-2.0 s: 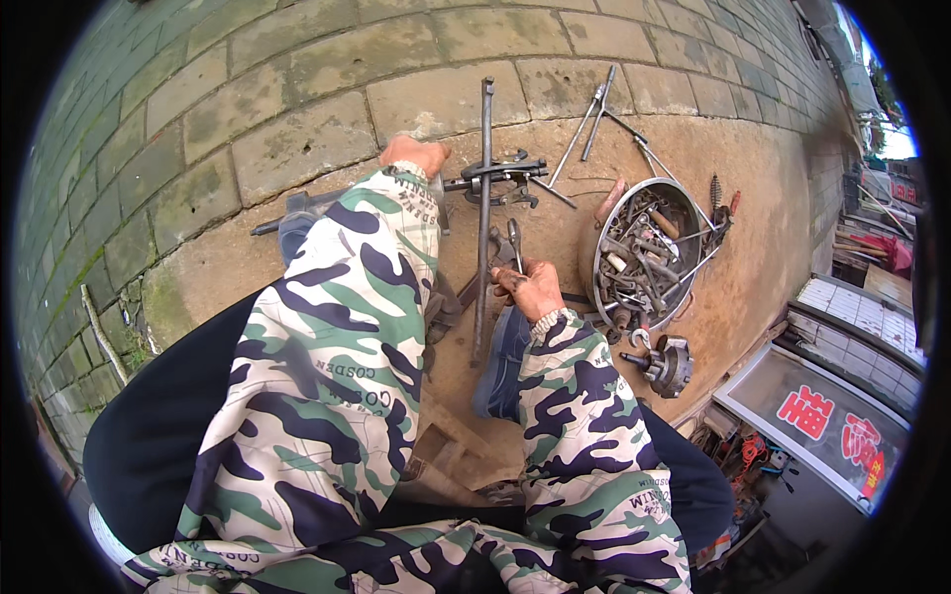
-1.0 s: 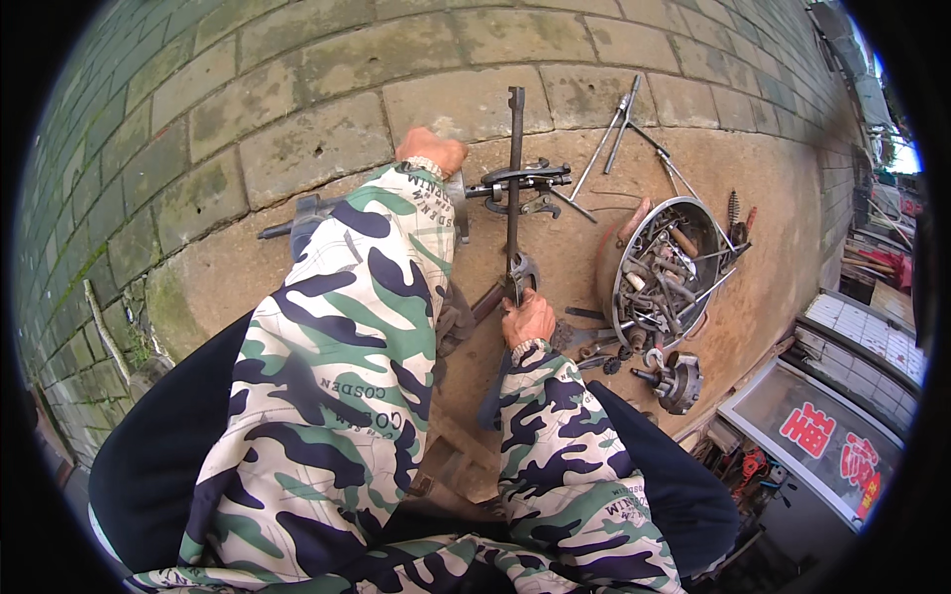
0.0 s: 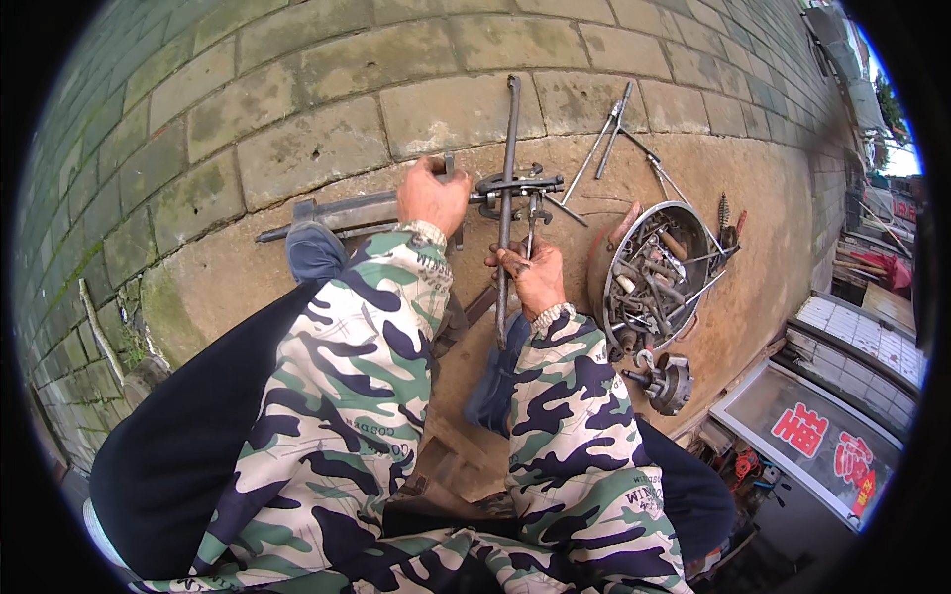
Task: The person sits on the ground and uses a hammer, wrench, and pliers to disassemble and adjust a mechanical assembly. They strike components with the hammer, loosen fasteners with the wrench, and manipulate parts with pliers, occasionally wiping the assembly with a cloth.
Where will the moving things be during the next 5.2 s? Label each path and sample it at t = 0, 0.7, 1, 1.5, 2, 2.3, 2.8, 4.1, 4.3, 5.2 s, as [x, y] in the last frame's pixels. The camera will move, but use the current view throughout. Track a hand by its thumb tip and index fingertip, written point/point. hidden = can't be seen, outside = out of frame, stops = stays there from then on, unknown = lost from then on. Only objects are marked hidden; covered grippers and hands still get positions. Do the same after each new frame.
metal shaft assembly with aluminium housing: [383, 211] [378, 212] [376, 207] [377, 208] [425, 159] [429, 170] [420, 141] [391, 170] [383, 169] [372, 195]
three-jaw gear puller: [520, 192] [520, 192] [520, 192] [516, 187] [500, 142] [497, 143] [491, 120] [497, 143] [493, 147] [482, 205]
long steel bar: [507, 208] [501, 197] [506, 186] [495, 168] [480, 125] [476, 125] [473, 106] [463, 166] stops
small adjustable wrench: [530, 235] [522, 235] [512, 240] [515, 236] [494, 187] [492, 186] [490, 162] [536, 143] [536, 138] [555, 232]
left hand: [457, 172]/[437, 168] [459, 172]/[437, 170] [462, 168]/[438, 166] [460, 157]/[438, 165] [426, 73]/[406, 83] [436, 82]/[415, 88] [420, 63]/[398, 73] [375, 192]/[369, 164] [361, 188]/[360, 166] [346, 202]/[352, 185]
right hand: [498, 249]/[501, 250] [488, 250]/[497, 251] [497, 259]/[501, 258] [507, 246]/[513, 241] [495, 205]/[506, 201] [492, 197]/[503, 193] [488, 181]/[500, 175] [528, 150]/[540, 163] [524, 154]/[537, 167] [553, 239]/[564, 264]

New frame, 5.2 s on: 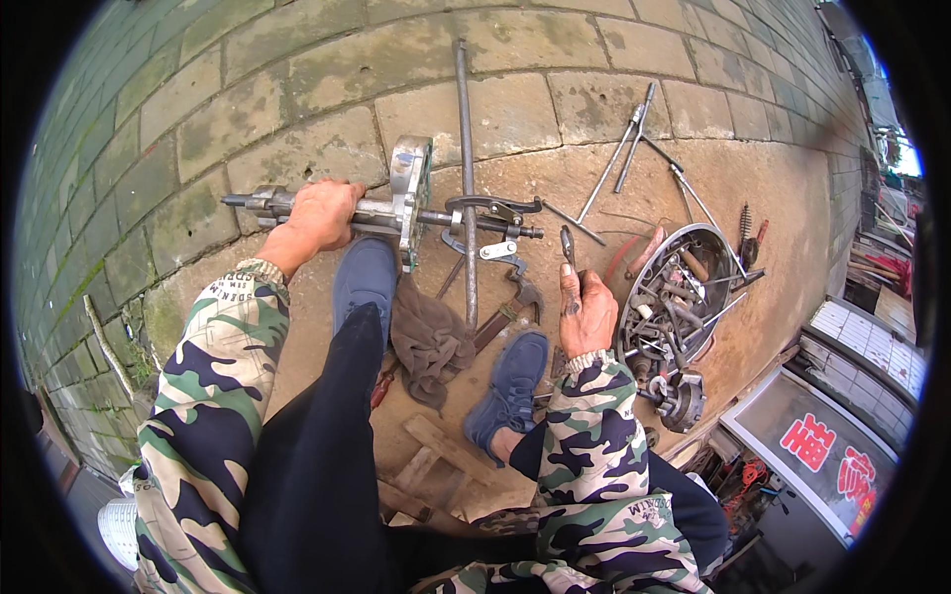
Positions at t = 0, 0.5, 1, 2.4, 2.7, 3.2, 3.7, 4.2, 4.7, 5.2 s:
small adjustable wrench: [569, 258] [564, 263] [561, 243] [549, 250] [550, 240] [545, 239] [552, 234] [550, 237] [564, 241] [550, 236]
right hand: [567, 268]/[578, 292] [562, 281]/[577, 286] [572, 263]/[575, 256] [545, 256]/[553, 254] [544, 247]/[559, 251] [543, 250]/[551, 243] [554, 250]/[558, 244] [552, 250]/[559, 246] [554, 253]/[567, 252] [544, 244]/[562, 247]

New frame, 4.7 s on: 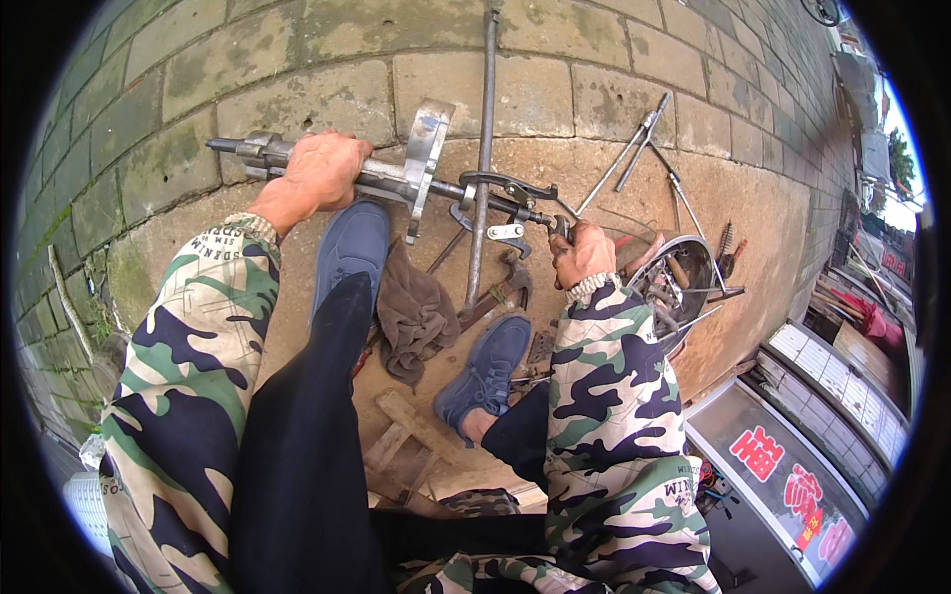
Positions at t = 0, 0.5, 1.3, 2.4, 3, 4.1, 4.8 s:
three-jaw gear puller: [502, 202] [502, 202] [502, 202] [503, 194] [504, 190] [481, 186] [466, 200]
small adjustable wrench: [565, 232] [551, 225] [552, 219] [569, 212] [560, 195] [581, 177] [580, 179]
left hand: [343, 180]/[353, 165] [340, 181]/[351, 165] [341, 182]/[352, 164] [344, 191]/[356, 170] [347, 191]/[358, 166] [550, 213]/[558, 157] [542, 205]/[538, 178]
right hand: [554, 242]/[566, 243] [544, 232]/[560, 238] [540, 227]/[556, 231] [593, 166]/[587, 176] [574, 161]/[573, 170] [582, 164]/[579, 172] [569, 169]/[566, 177]

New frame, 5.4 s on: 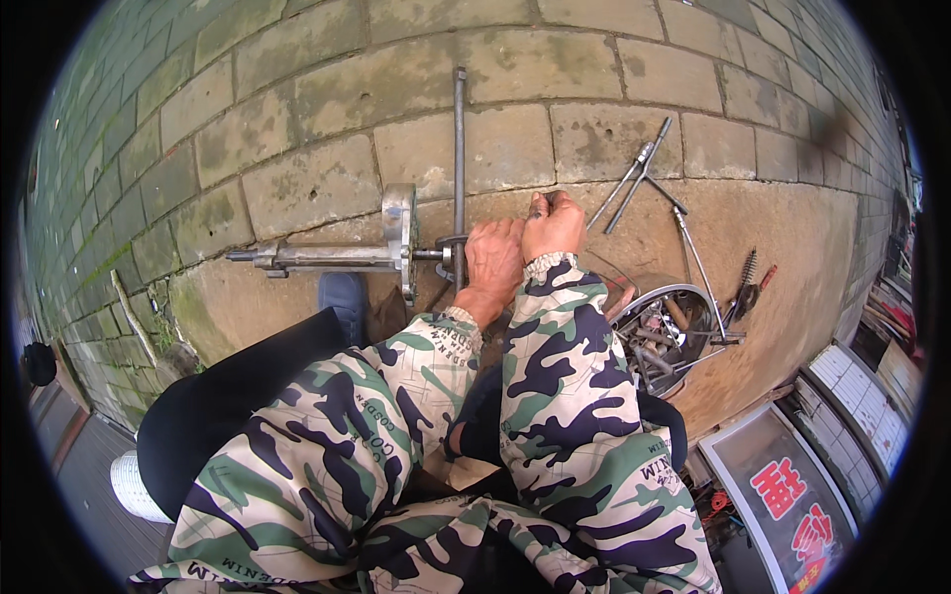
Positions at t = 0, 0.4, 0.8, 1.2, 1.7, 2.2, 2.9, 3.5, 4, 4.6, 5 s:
three-jaw gear puller: [453, 255] [452, 259] [453, 261] [452, 261] [452, 257] [455, 255] [473, 254] [461, 252] [473, 268] stops
small adjustable wrench: [547, 203] [550, 188] [556, 178] [550, 171] [538, 193] [545, 228] [553, 254] [569, 280] stops
brown rag: [389, 315] [389, 315] [389, 315] [389, 315] [389, 315] [389, 315] [389, 315] [389, 315] [398, 321] [406, 327] [416, 395]
left hand: [523, 242]/[520, 231] [517, 240]/[517, 236] [529, 248]/[522, 230] [527, 247]/[524, 227] [527, 235]/[521, 227] [536, 251]/[528, 218] [495, 234]/[509, 206] [487, 227]/[499, 188] [395, 336]/[391, 311] [415, 360]/[405, 321] [416, 377]/[410, 361]
right hand: [536, 197]/[541, 207] [539, 181]/[542, 191] [541, 170]/[546, 178] [538, 163]/[544, 169] [524, 147]/[531, 157] [556, 147]/[546, 172] [562, 232]/[552, 259] [745, 376]/[751, 366] [531, 437]/[533, 434] [693, 534]/[698, 522] [598, 540]/[606, 501]

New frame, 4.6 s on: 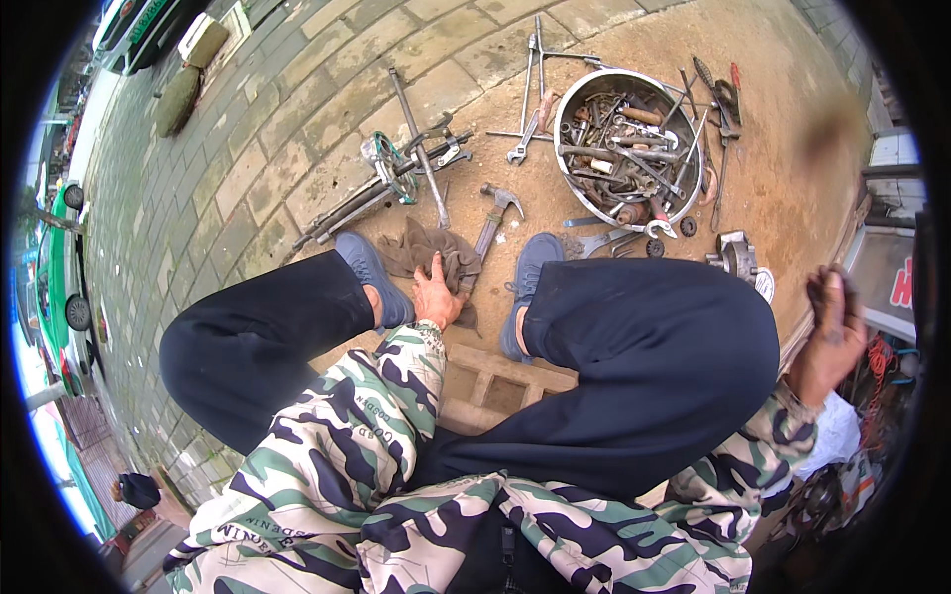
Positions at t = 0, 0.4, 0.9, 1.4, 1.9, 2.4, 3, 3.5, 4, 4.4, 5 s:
brown rag: [428, 255] [442, 275] [467, 230] [474, 225] [488, 225] [457, 277] [405, 214] [428, 233] [411, 247] [415, 250] [412, 258]
red-handled universal wrench: [630, 217] [630, 217] [630, 217] [630, 217] [630, 217] [630, 217] [630, 217] [630, 217] [662, 205] [665, 211] [664, 132]
left hand: [452, 292]/[428, 256] [428, 263]/[427, 264] [443, 241]/[437, 223] [437, 230]/[455, 213] [475, 250]/[458, 211] [416, 217]/[450, 210] [398, 243]/[410, 211] [414, 225]/[427, 208] [422, 263]/[399, 245] [432, 267]/[422, 255] [482, 234]/[447, 178]
right hand: [827, 277]/[823, 265] [550, 163]/[554, 153] [454, 225]/[424, 229] [454, 232]/[455, 222] [487, 216]/[484, 220] [435, 249]/[453, 254] [375, 286]/[392, 227] [424, 240]/[428, 204] [675, 210]/[680, 220] [675, 223]/[675, 230] [716, 151]/[724, 149]

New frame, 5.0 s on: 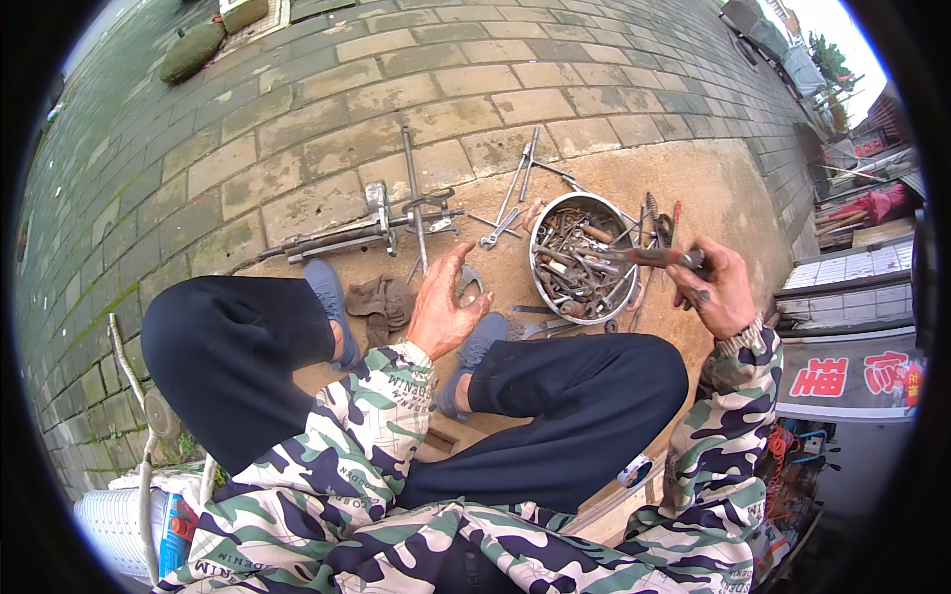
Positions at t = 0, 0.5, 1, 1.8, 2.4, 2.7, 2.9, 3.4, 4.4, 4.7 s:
red-handled universal wrench: [654, 257] [506, 250] [506, 250] [501, 253] [498, 243] [497, 252] [496, 255] [498, 231] [486, 203] [480, 199]
left hand: [488, 298]/[473, 248] [498, 280]/[502, 271] [505, 263]/[513, 266] [474, 240]/[484, 233] [472, 236]/[481, 231] [475, 235]/[482, 231] [475, 233]/[480, 231] [473, 233]/[472, 230] [461, 263]/[457, 263] [439, 260]/[420, 258]
right hand: [673, 273]/[678, 272] [521, 233]/[522, 222] [504, 288]/[515, 266] [498, 250]/[510, 265] [490, 233]/[501, 243] [491, 258]/[500, 261] [490, 264]/[498, 266] [488, 210]/[493, 206] [478, 174]/[491, 178] [465, 150]/[473, 165]

